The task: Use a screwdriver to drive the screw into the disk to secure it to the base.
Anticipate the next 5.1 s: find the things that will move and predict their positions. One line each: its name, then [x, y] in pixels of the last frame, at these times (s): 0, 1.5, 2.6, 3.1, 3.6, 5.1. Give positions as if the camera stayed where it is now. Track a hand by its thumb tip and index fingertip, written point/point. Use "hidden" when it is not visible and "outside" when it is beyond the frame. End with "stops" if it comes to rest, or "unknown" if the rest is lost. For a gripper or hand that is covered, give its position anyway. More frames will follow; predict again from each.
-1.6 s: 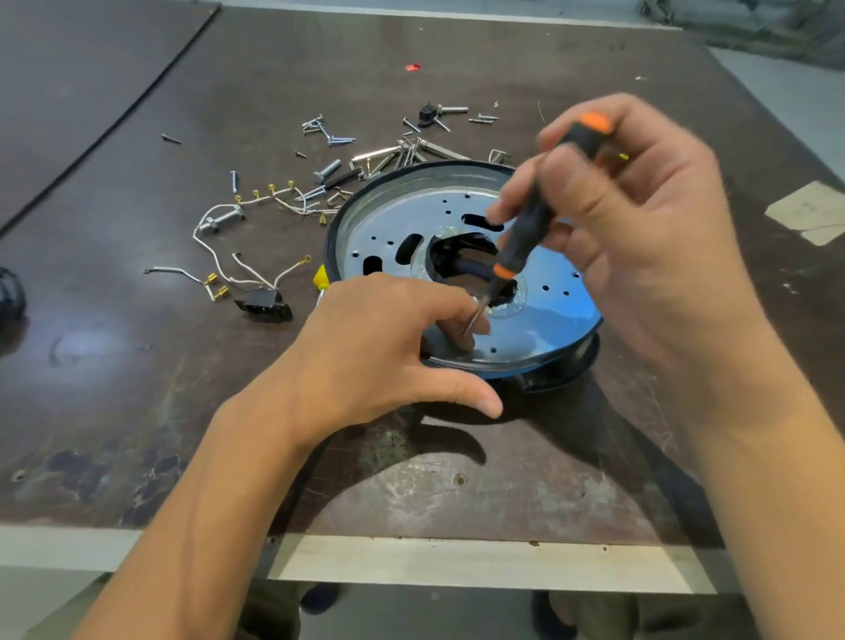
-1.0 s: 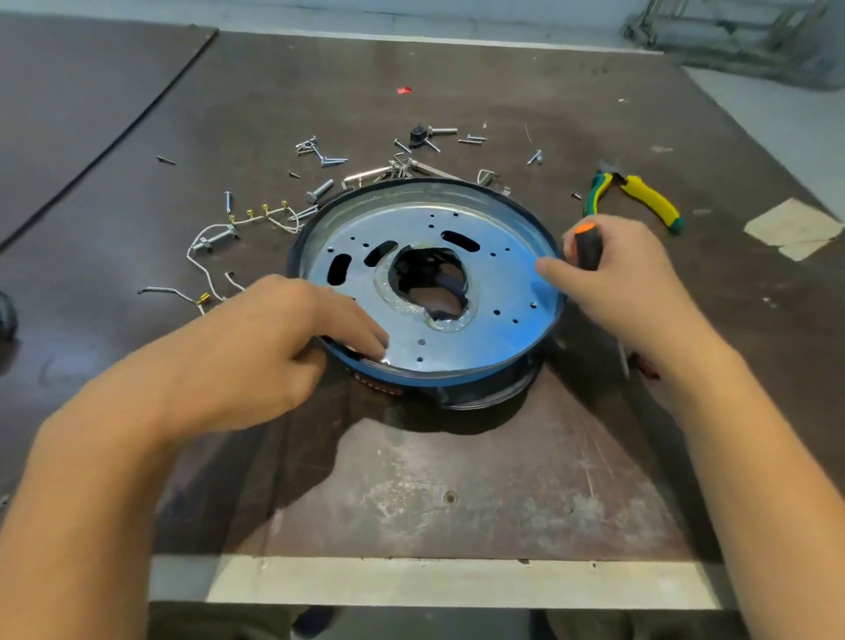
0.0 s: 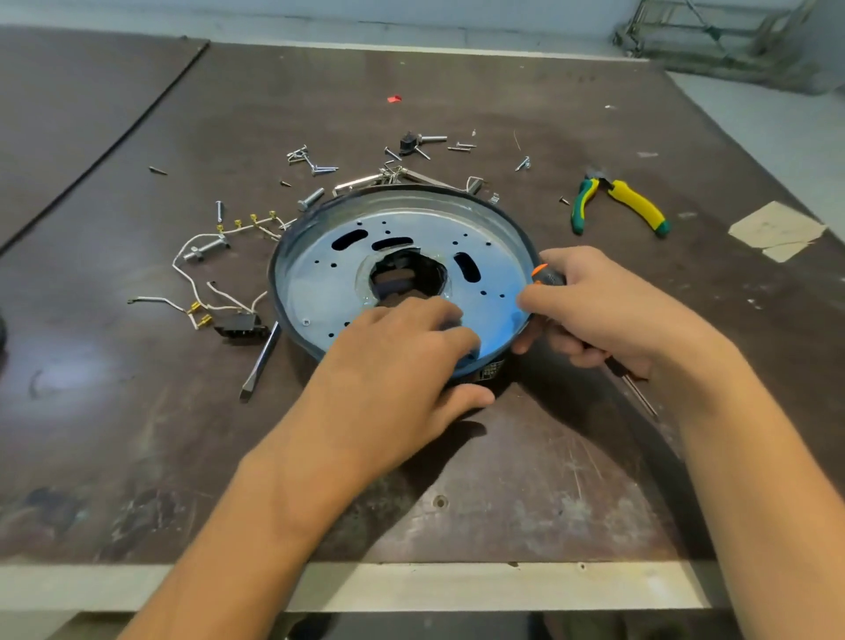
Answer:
black and orange screwdriver: [581, 314] [675, 320] [605, 284] [624, 294] [657, 279] [689, 321]
blue metal disk with black base: [407, 284] [406, 281] [407, 291] [452, 242] [413, 199] [430, 220]
long silver screw: hidden [652, 358] hidden [582, 235] [619, 208] [605, 288]
left hand: [491, 393]/[471, 350] [461, 396]/[466, 372] [481, 385]/[488, 364] [444, 336]/[491, 293] [440, 186]/[408, 204] [507, 300]/[508, 249]
right hand: [524, 300]/[516, 292] [645, 339]/[647, 334] [547, 278]/[553, 278] [592, 213]/[572, 231] [628, 157]/[640, 203] [616, 237]/[615, 277]

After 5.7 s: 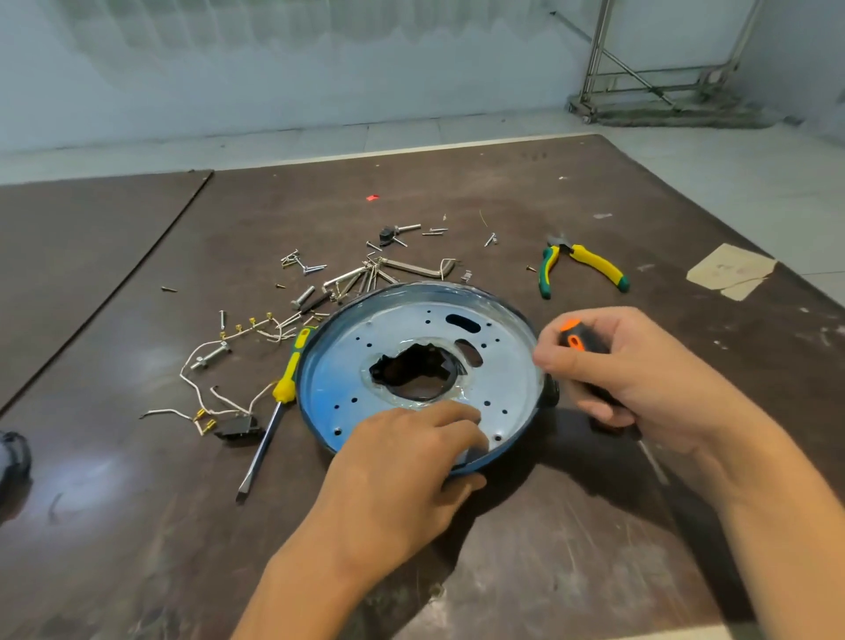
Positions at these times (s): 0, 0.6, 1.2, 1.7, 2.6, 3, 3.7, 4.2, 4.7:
black and orange screwdriver: [603, 376] [537, 390] [545, 380] [548, 380] [581, 331] [526, 399] [517, 393] stops
long silver screw: hidden hidden [504, 428] [494, 429] [496, 435] stops
left hand: [481, 495]/[482, 454] [482, 487]/[483, 441] [473, 489]/[493, 420] [481, 483]/[486, 423] [483, 481]/[492, 434] [481, 483]/[494, 444] [481, 480]/[486, 455] stops
right hand: [528, 355]/[541, 368] [477, 408]/[496, 416] [480, 391]/[488, 373] [482, 389]/[493, 382] [516, 329]/[528, 345] [479, 417]/[511, 430] [485, 431]/[491, 427] [490, 424]/[497, 421] [492, 428]/[495, 425]

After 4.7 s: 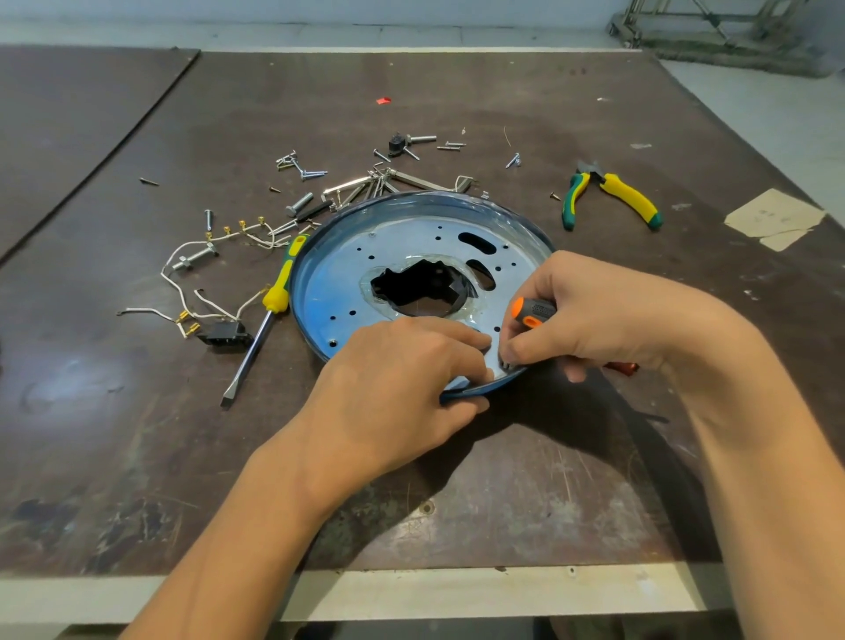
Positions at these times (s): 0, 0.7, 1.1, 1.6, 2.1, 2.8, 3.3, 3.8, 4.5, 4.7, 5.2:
black and orange screwdriver: [541, 315] [525, 319] [535, 314] [537, 314] [537, 315] [542, 309] [570, 259] [568, 261] [585, 281] stops
left hand: [490, 404]/[495, 379] [487, 401]/[477, 388] [493, 398]/[477, 380] [489, 399]/[498, 364] [494, 399]/[500, 360] [522, 385]/[507, 354] [508, 353]/[522, 351] [501, 349]/[539, 335] [519, 357]/[526, 360] [484, 350]/[531, 330] [511, 358]/[516, 362]
right hand: [502, 354]/[506, 351] [490, 348]/[522, 342] [486, 349]/[516, 347] [488, 348]/[513, 348] [494, 343]/[511, 348] [490, 343]/[515, 344] [521, 287]/[541, 215] [527, 280]/[536, 214] [553, 286]/[532, 263] [555, 287]/[531, 268] [548, 284]/[528, 256]

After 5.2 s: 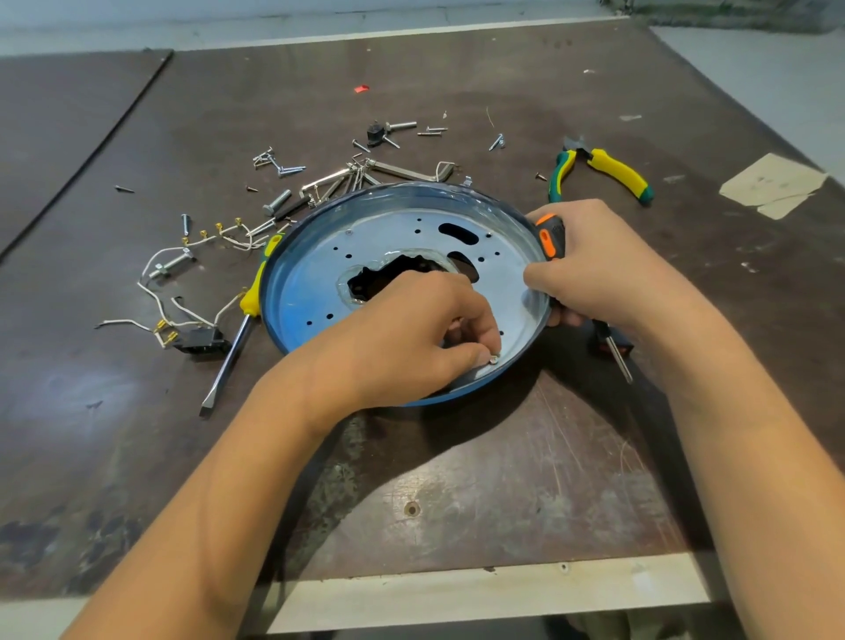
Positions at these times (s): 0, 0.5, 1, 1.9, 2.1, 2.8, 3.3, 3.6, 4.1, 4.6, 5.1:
black and orange screwdriver: [565, 264] [636, 199] [554, 240] [565, 237] [557, 237] [507, 255] [516, 248] [513, 254] [520, 257] stops
left hand: [491, 350]/[497, 353] [484, 358]/[498, 357] [485, 364]/[494, 353] [488, 365]/[497, 351] [488, 365]/[496, 355] [494, 354]/[490, 360] [491, 346]/[494, 353] [510, 331]/[512, 290] [533, 311]/[531, 288] [539, 326]/[547, 286] [533, 300]/[528, 308]
right hand: [530, 270]/[509, 241] [563, 148]/[569, 178] [573, 144]/[557, 202] [583, 154]/[566, 207] [575, 151]/[555, 205] [500, 173]/[475, 221] [495, 170]/[487, 193] [474, 204]/[485, 206] [504, 192]/[516, 188] [467, 253]/[483, 232] [476, 224]/[523, 210]

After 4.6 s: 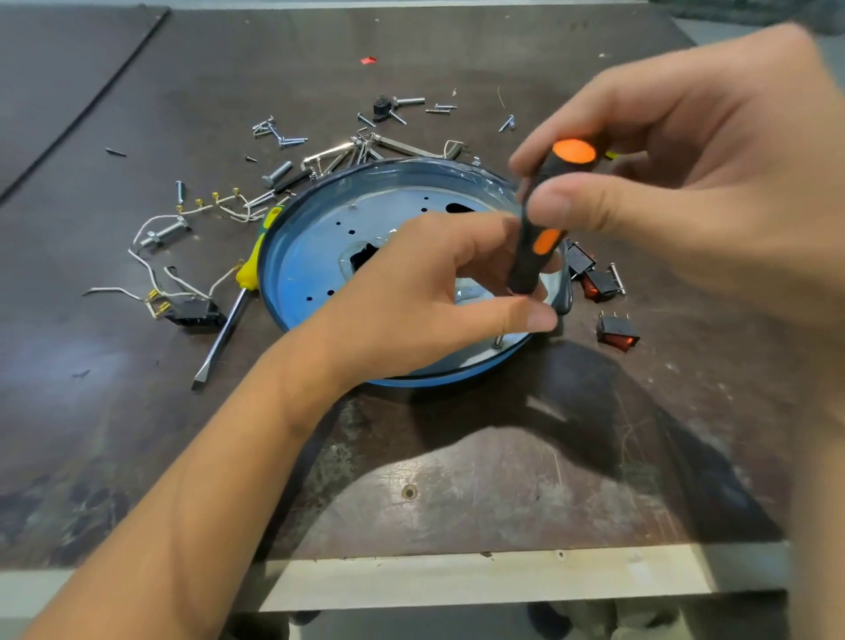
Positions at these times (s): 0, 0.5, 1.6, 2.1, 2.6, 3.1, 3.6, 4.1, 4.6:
black and orange screwdriver: [539, 240] [537, 238] [532, 227] [538, 233] [519, 229] [519, 224] [523, 231] stops
left hand: [553, 309]/[564, 267] [548, 282]/[541, 291] [520, 277]/[521, 256] [538, 285]/[531, 265] [535, 282]/[537, 274] [537, 273]/[537, 283] [541, 271]/[531, 287] [540, 275]/[535, 287] [546, 276]/[535, 296]
right hand: [488, 225]/[501, 207] [498, 196]/[545, 184] [523, 191]/[511, 158] [505, 197]/[524, 168] [501, 206]/[491, 169] [536, 193]/[510, 133] [503, 193]/[512, 167] [504, 198]/[503, 166] [506, 198]/[520, 164]

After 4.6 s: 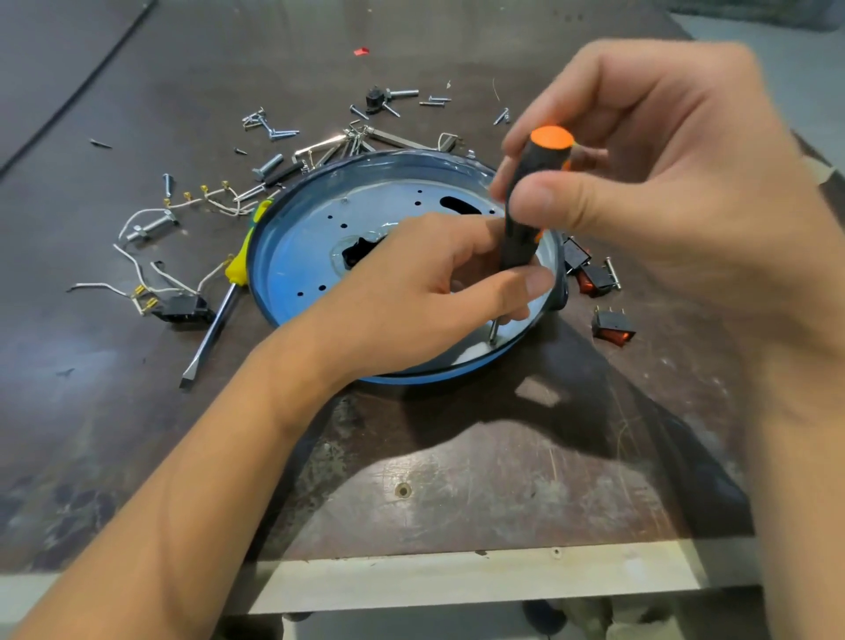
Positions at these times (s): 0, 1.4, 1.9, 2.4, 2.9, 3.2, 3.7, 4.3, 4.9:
left hand: [542, 270]/[531, 291] [530, 270]/[532, 276] [545, 269]/[535, 269] [541, 270]/[528, 291] [541, 268]/[529, 289] [542, 272]/[533, 290] [543, 274]/[535, 294] [542, 277]/[531, 288] [537, 268]/[534, 286]
right hand: [501, 189]/[515, 154] [499, 155]/[497, 149] [482, 174]/[502, 142] [481, 178]/[543, 158] [481, 185]/[523, 173] [499, 184]/[520, 169] [486, 187]/[492, 183] [483, 174]/[527, 169] [518, 147]/[494, 146]

